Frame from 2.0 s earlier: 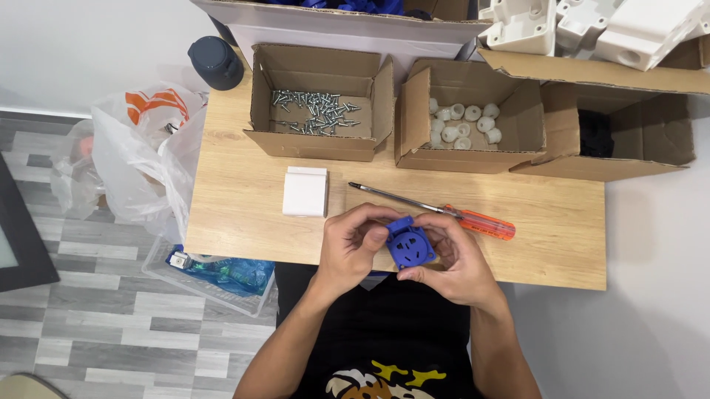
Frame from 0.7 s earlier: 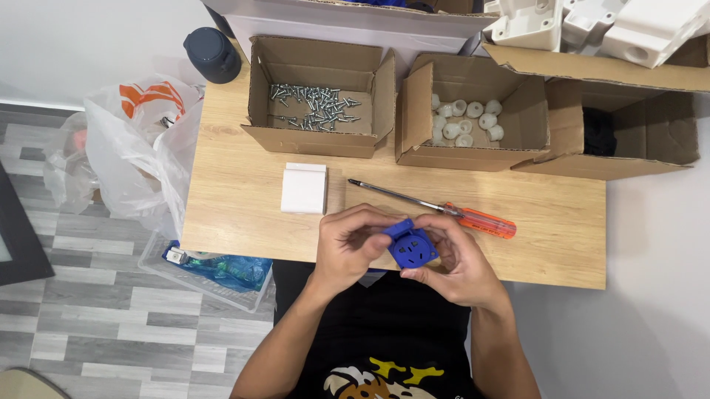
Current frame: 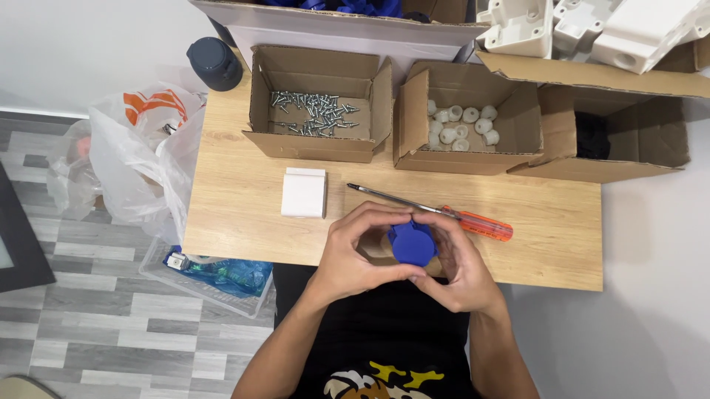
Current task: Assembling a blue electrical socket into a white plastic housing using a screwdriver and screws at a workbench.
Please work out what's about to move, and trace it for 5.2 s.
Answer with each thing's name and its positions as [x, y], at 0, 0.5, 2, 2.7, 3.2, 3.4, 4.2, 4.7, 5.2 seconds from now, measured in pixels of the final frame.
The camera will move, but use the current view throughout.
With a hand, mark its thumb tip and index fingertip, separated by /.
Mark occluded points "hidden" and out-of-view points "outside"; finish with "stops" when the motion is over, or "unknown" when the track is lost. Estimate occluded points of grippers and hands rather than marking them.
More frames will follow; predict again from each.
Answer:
empty white plastic housing: [304, 193] [304, 193] [304, 193] [328, 222] [356, 233] [381, 239] [389, 237] [391, 248] [393, 245]
left hand: [423, 273]/[409, 218] [427, 268]/[414, 207] [310, 111]/[304, 103] [357, 263]/[322, 219] [369, 257]/[353, 229] [393, 269]/[384, 247] [390, 278]/[393, 234] [388, 301]/[395, 279] [391, 275]/[387, 220]
right hand: [408, 279]/[420, 216] [418, 260]/[439, 225] [418, 258]/[417, 233] [411, 258]/[406, 238] [407, 255]/[408, 221] [389, 275]/[399, 214] [391, 283]/[416, 216] [397, 283]/[412, 225] [396, 290]/[419, 247]

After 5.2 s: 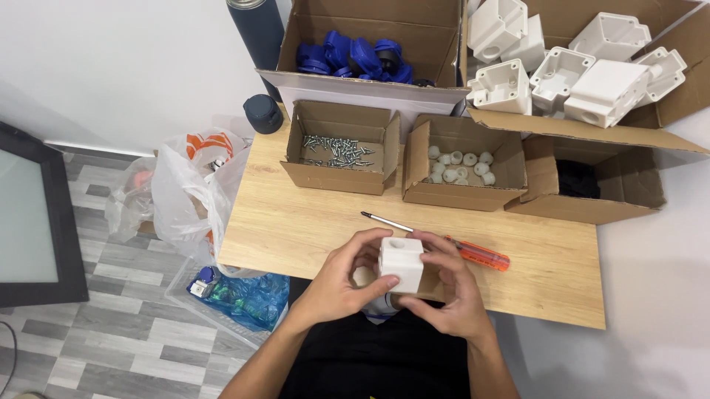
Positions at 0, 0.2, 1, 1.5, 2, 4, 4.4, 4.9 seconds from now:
empty white plastic housing: [401, 264] [400, 262] [403, 269] [401, 269] [398, 273] [666, 104] [680, 114] [680, 114]
left hand: [396, 282]/[395, 235] [395, 287]/[393, 247] [398, 296]/[401, 241] [391, 287]/[403, 258] [392, 298]/[394, 262] [413, 386]/[420, 378] [345, 322]/[342, 305] [345, 308]/[339, 293]
right hand: [401, 300]/[421, 258] [418, 299]/[420, 241] [410, 299]/[422, 252] [404, 294]/[415, 240] [406, 308]/[415, 249] [657, 138]/[661, 78] outside outside

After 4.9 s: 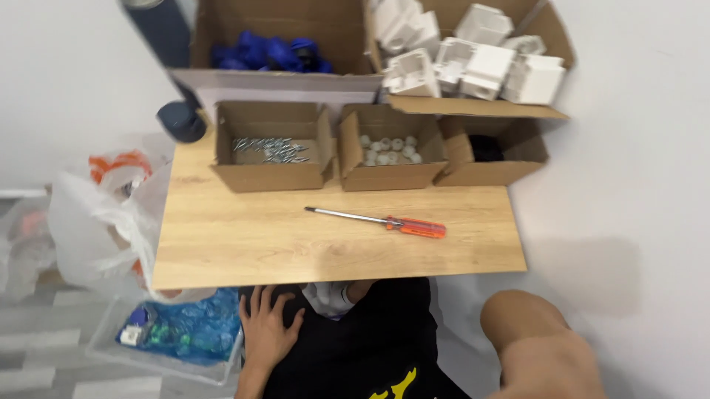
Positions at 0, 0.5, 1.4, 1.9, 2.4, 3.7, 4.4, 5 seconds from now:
assembled white housing with blue socket: hidden hidden hidden hidden [154, 329] [335, 268] stops
left hand: [300, 313]/[291, 299] [278, 302]/[274, 294] [167, 322]/[153, 327] [165, 321]/[159, 316] [157, 326]/[142, 332] [354, 285]/[324, 249] [343, 286]/[322, 250] [355, 288]/[325, 249]
right hand: [515, 379]/[483, 354] [225, 359]/[184, 331] unknown

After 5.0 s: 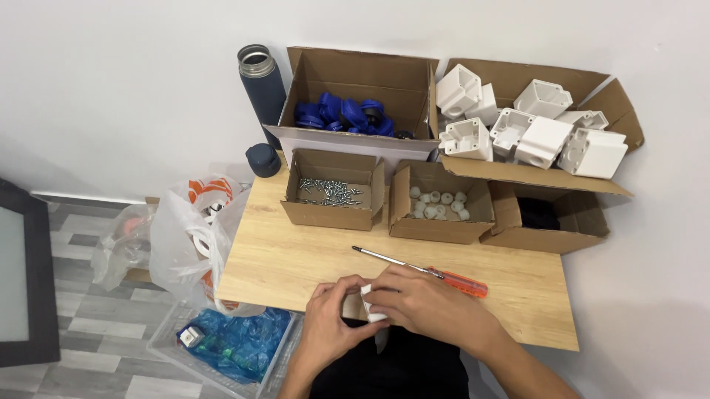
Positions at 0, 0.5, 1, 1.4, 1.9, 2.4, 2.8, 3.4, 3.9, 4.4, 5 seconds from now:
assembled white housing with blue socket: [375, 303] [383, 301] [376, 278] [374, 278] [372, 270] [367, 268] stops
small white threaded cap: hidden [418, 250] [458, 243] hidden hidden hidden hidden hidden hidden hidden hidden
orange-handled screwdriver: [430, 272] [430, 272] [430, 272] [430, 272] [428, 266] [472, 298] [463, 316] stops
left hand: [388, 324]/[365, 282] [381, 325]/[374, 283] [369, 303]/[372, 260] [370, 299]/[373, 259] [382, 292]/[384, 259] [381, 286]/[380, 259] stops
right hand: [370, 311]/[367, 303] [430, 257]/[408, 242] [440, 251]/[448, 232] [465, 206]/[443, 195] [434, 290]/[435, 269] [486, 317]/[492, 301] [482, 338]/[489, 320] [492, 326]/[476, 318] [483, 332]/[483, 317] [487, 333]/[488, 312] [496, 320]/[486, 317]

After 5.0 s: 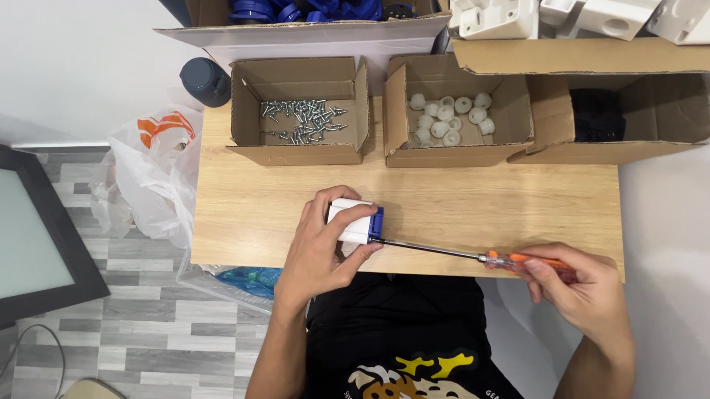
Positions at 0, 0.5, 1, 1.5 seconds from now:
right hand: [530, 261]/[517, 256] [514, 275]/[526, 241] [524, 277]/[527, 255] [534, 261]/[515, 260]

